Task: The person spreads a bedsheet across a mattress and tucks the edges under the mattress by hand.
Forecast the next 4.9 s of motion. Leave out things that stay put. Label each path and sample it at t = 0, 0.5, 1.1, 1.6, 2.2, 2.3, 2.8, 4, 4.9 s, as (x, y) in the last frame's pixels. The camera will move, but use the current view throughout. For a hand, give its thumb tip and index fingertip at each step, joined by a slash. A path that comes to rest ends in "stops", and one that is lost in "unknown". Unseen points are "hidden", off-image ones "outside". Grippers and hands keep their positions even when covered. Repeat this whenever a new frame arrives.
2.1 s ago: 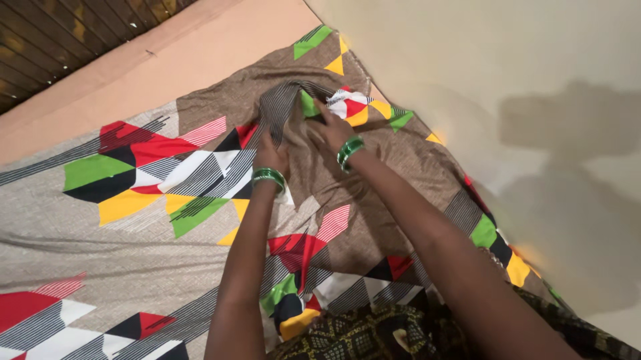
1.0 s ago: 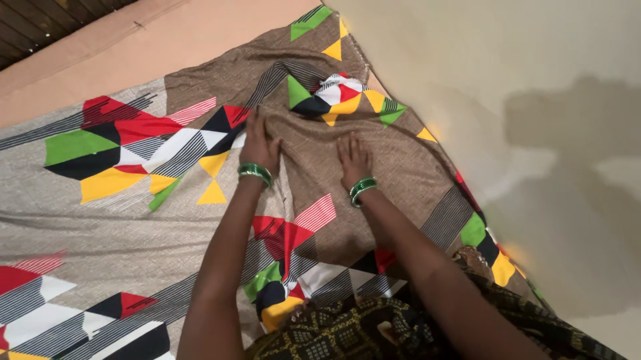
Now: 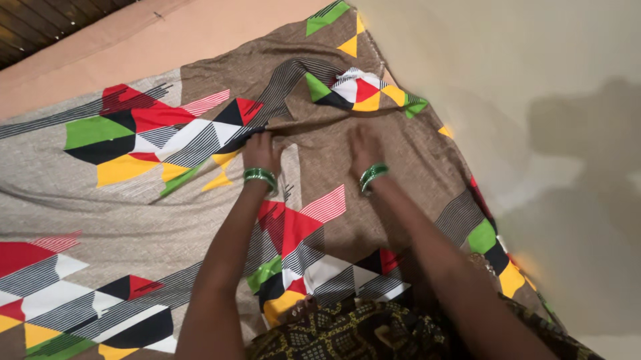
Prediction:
patterned bedsheet: (290, 196) (299, 195) (287, 203) (262, 205) (281, 210) (282, 210) (281, 205) (254, 173) (273, 186)
left hand: (281, 148)/(271, 134) (293, 186)/(278, 165) (270, 182)/(262, 158) (317, 200)/(314, 176) (288, 174)/(279, 153) (289, 174)/(280, 153) (297, 183)/(282, 150) (347, 124)/(347, 112) (359, 107)/(364, 99)
right hand: (354, 156)/(350, 127) (349, 186)/(330, 158) (351, 191)/(328, 162) (351, 181)/(332, 153) (343, 160)/(327, 127) (343, 161)/(328, 127) (345, 164)/(332, 130) (418, 158)/(419, 143) (431, 194)/(422, 174)

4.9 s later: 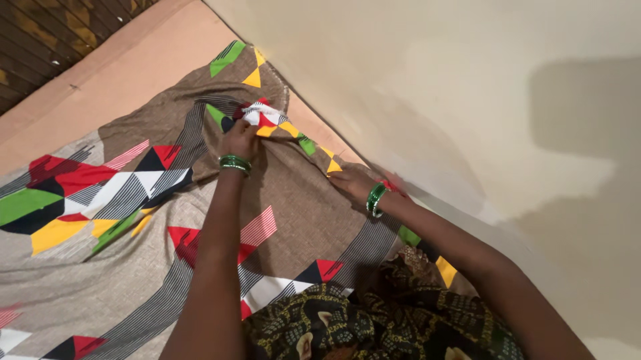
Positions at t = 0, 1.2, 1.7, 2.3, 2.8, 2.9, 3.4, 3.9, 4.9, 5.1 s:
patterned bedsheet: (190, 225) (216, 212) (220, 207) (218, 208) (219, 212) (220, 212) (220, 215) (217, 230) (195, 241) (198, 236)
left hand: (256, 134)/(257, 127) (300, 115)/(286, 91) (315, 126)/(299, 88) (341, 143)/(341, 119) (344, 135)/(336, 116) (344, 134)/(336, 115) (341, 133)/(339, 119) (335, 153)/(334, 133) (266, 190)/(268, 176) (257, 179)/(255, 171)
right hand: (346, 193)/(332, 178) (370, 159)/(361, 127) (373, 187)/(348, 156) (369, 169)/(364, 134) (358, 155)/(350, 142) (359, 156)/(353, 140) (356, 153)/(346, 126) (350, 172)/(339, 141) (337, 201)/(315, 175) (335, 208)/(314, 183)

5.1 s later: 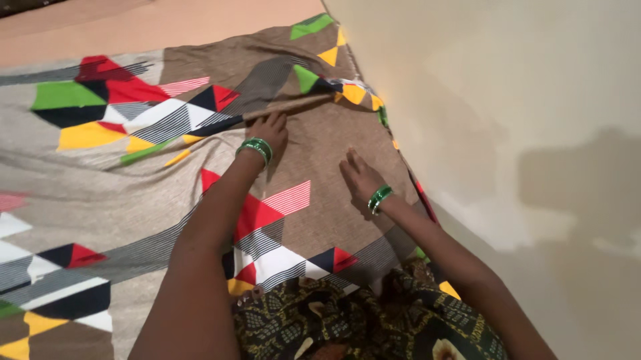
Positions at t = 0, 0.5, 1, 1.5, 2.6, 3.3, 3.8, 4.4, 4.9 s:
patterned bedsheet: (212, 180) (245, 182) (223, 187) (223, 195) (215, 172) (201, 168) (221, 170) (223, 179) (224, 197)
left hand: (284, 140)/(283, 131) (229, 113)/(229, 113) (198, 117)/(198, 115) (189, 123)/(167, 100) (199, 119)/(197, 116) (189, 103)/(180, 102) (195, 73)/(189, 72) (210, 84)/(204, 82) (285, 162)/(271, 130)
right hand: (355, 191)/(343, 161) (353, 190)/(340, 172) (326, 195)/(305, 180) (335, 200)/(304, 183) (205, 256)/(151, 209) (278, 96)/(272, 73) (306, 89)/(307, 87) (334, 48)/(336, 17) (339, 140)/(327, 108)

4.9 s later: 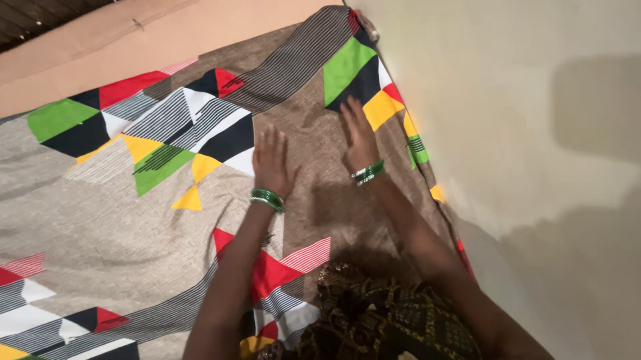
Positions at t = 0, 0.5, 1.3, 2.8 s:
patterned bedsheet: (235, 212) (251, 206) (291, 224) (286, 227)
left hand: (299, 163)/(280, 130) (315, 171)/(306, 143) (284, 186)/(282, 170) (301, 165)/(292, 143)
right hand: (360, 134)/(346, 98) (394, 134)/(411, 103) (359, 183)/(346, 158) (358, 162)/(344, 131)

